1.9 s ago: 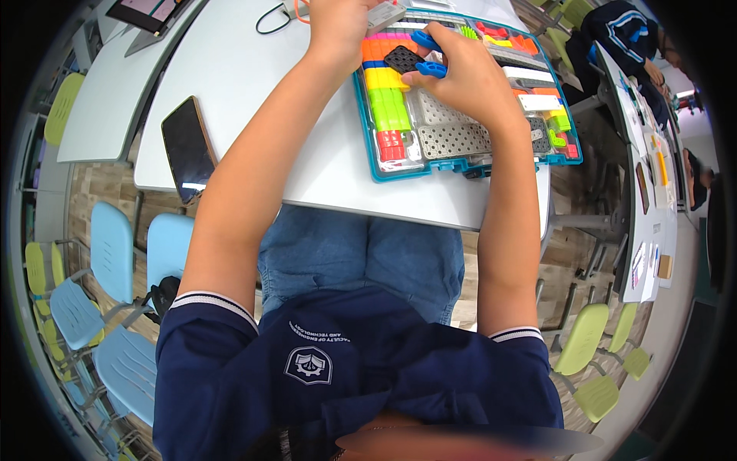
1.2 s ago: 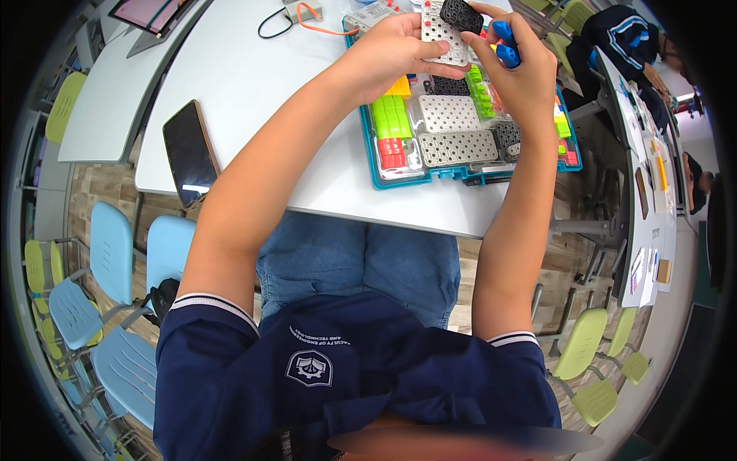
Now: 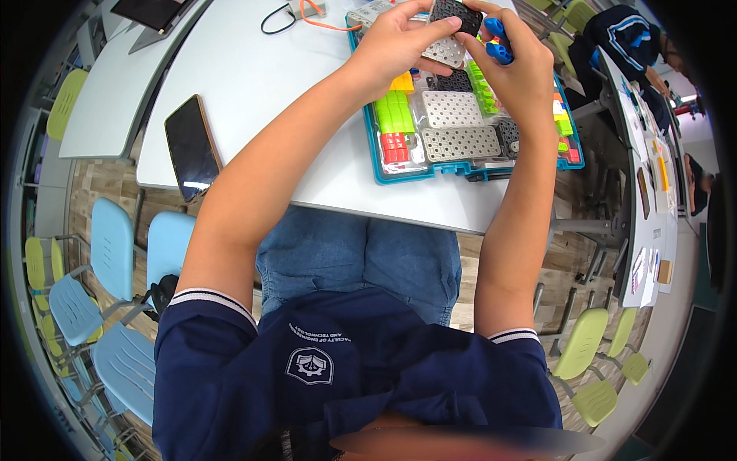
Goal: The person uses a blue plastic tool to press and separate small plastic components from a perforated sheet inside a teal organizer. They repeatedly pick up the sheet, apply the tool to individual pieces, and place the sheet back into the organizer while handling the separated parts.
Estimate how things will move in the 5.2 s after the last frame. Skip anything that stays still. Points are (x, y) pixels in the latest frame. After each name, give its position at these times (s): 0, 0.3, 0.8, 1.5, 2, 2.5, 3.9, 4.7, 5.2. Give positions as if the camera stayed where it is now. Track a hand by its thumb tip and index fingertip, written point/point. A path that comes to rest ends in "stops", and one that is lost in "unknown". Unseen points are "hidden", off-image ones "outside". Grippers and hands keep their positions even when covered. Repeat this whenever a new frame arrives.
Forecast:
blue-handled gray plastic pliers: (497, 40) (530, 35) (531, 48) (533, 50) (532, 49) (530, 46) (523, 46) (490, 59) (511, 51)
white perforated plate: (444, 41) (446, 39) (457, 47) (460, 46) (457, 49) (453, 52) (428, 60) (430, 33) (435, 39)
black perforated plate: (456, 16) (455, 15) (467, 21) (469, 22) (468, 23) (462, 26) (439, 39) hidden hidden
left hand: (451, 21)/(446, 15) (447, 19)/(445, 10) (458, 25)/(463, 16) (459, 25)/(462, 18) (446, 10)/(456, 20) (438, 14)/(451, 26) (421, 27)/(413, 17) (414, 3)/(412, 1) (426, 13)/(424, 5)
right hand: (460, 34)/(473, 1) (483, 21)/(509, 31) (487, 32)/(517, 39) (487, 33)/(520, 43) (485, 34)/(519, 43) (484, 35)/(515, 41) (497, 8)/(499, 12) (489, 70)/(482, 52) (492, 64)/(503, 47)

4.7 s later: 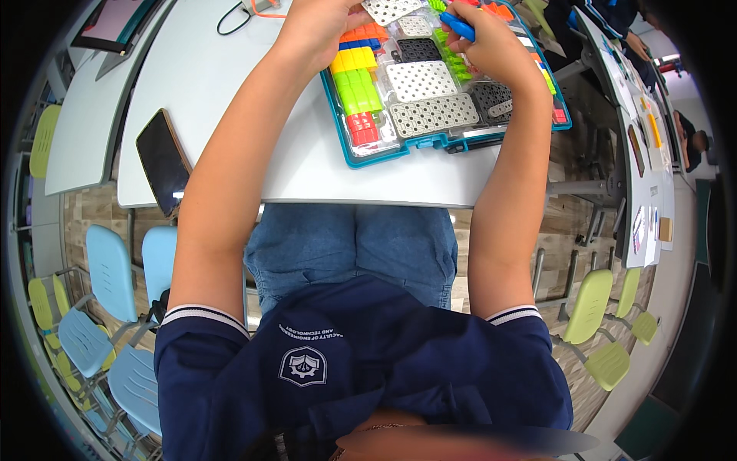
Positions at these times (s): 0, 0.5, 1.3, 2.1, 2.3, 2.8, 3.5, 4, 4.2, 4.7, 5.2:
blue-handled gray plastic pliers: (458, 25) (479, 15) (449, 30) (505, 13) (501, 7) (498, 5) (489, 5) (452, 32) (456, 26) (464, 22) (475, 19)
white perforated plate: (391, 7) (396, 12) outside (410, 32) (409, 26) outside outside outside outside (346, 22) (369, 63)
black perforated plate: hidden hidden hidden (408, 5) (407, 1) outside outside (402, 10) (398, 16) (390, 30) (384, 44)
small lime green connector: hidden (432, 66) (433, 52) (443, 10) (445, 3) outside (438, 4) (418, 58) stops
left hand: outside outside outside (410, 18)/outside (411, 19)/outside (399, 8)/outside (417, 8)/outside outside outside (408, 39)/(392, 32) outside
right hand: (460, 37)/(450, 20) (461, 30)/(471, 11) (431, 59)/(433, 28) (462, 18)/(481, 3) (454, 13)/outside (446, 8)/outside (439, 16)/outside (432, 52)/(433, 27) (440, 45)/(446, 21) (445, 34)/(458, 12) (456, 24)/(471, 4)

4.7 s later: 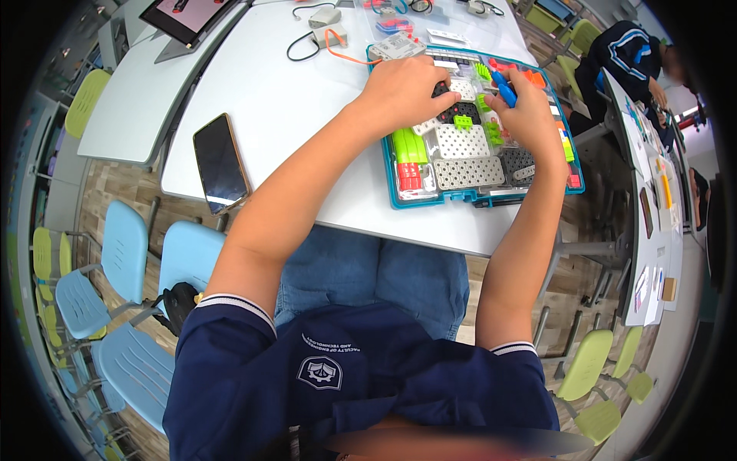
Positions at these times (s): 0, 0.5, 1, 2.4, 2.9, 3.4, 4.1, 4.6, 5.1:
blue-handled gray plastic pliers: (503, 88) (513, 87) (519, 95) (518, 97) (518, 97) (510, 86) (516, 69) (504, 68) (505, 69)
white perforated plate: (409, 79) (423, 119) stops
small red pins: hidden hidden hidden hidden hidden hidden (419, 32) (431, 58) (430, 64)
left hand: (454, 99)/(441, 90) outside outside (420, 3)/outside outside outside (421, 28)/(426, 28) (426, 51)/(432, 53) (426, 58)/(440, 57)
right hand: (486, 97)/(499, 78) (496, 90)/(511, 72) (507, 103)/(518, 73) (502, 101)/(515, 79) (503, 102)/(515, 75) (496, 88)/(508, 69) (497, 68)/(513, 60) (484, 68)/(502, 57) (485, 69)/(503, 57)

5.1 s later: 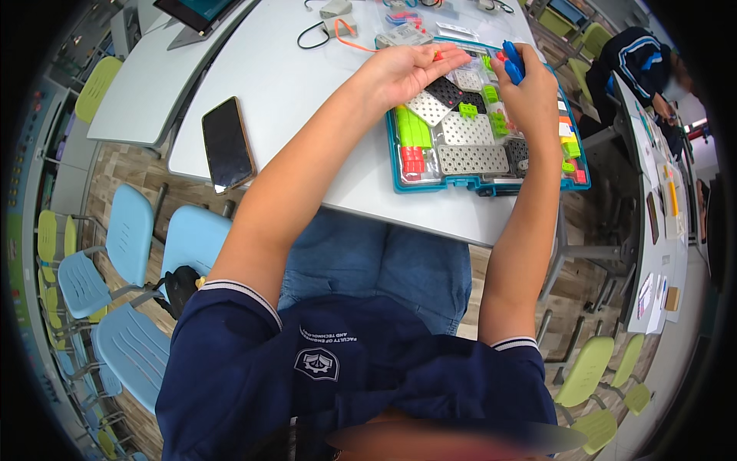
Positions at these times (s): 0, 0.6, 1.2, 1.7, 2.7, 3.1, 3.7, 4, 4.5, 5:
blue-handled gray plastic pliers: (512, 62) (521, 66) (520, 79) (516, 79) (513, 79) (512, 80) (508, 79) stops
left hand: (434, 50)/(448, 49) outside outside outside outside outside stops
right hand: (492, 61)/(510, 51) (506, 69)/(521, 53) (507, 86)/(519, 63) (499, 78)/(515, 61) (497, 80)/(513, 62) (496, 82)/(513, 62) (492, 79)/(510, 65) stops

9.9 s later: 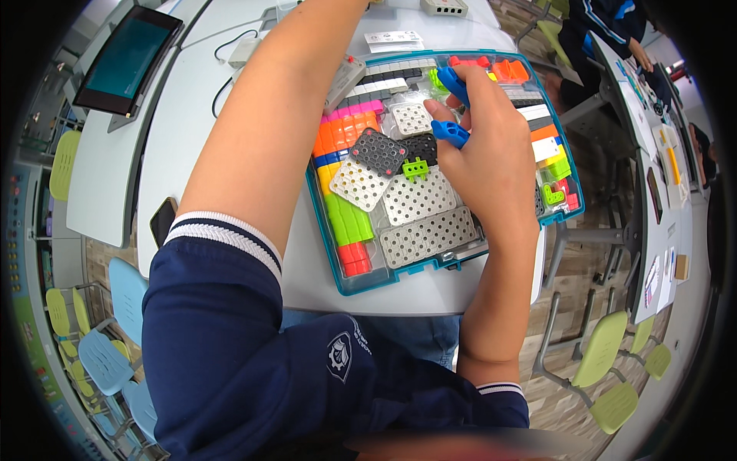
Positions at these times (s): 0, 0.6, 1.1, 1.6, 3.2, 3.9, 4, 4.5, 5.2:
blue-handled gray plastic pliers: (453, 107) (481, 89) (470, 76) (467, 71) (486, 60) (498, 96) (498, 96) (492, 93) (491, 107)
left hand: outside outside outside outside (333, 45)/(344, 33) (407, 105)/(417, 106) (409, 106)/(418, 108) (401, 93)/(410, 95) (406, 101)/(413, 103)
right hand: (432, 106)/(454, 71) (462, 105)/(481, 70) (457, 93)/(472, 63) (447, 77)/(469, 56) (453, 51)/(480, 46) (585, 81)/(534, 42) (585, 79)/(535, 41) (577, 71)/(531, 34) (556, 62)/(530, 67)

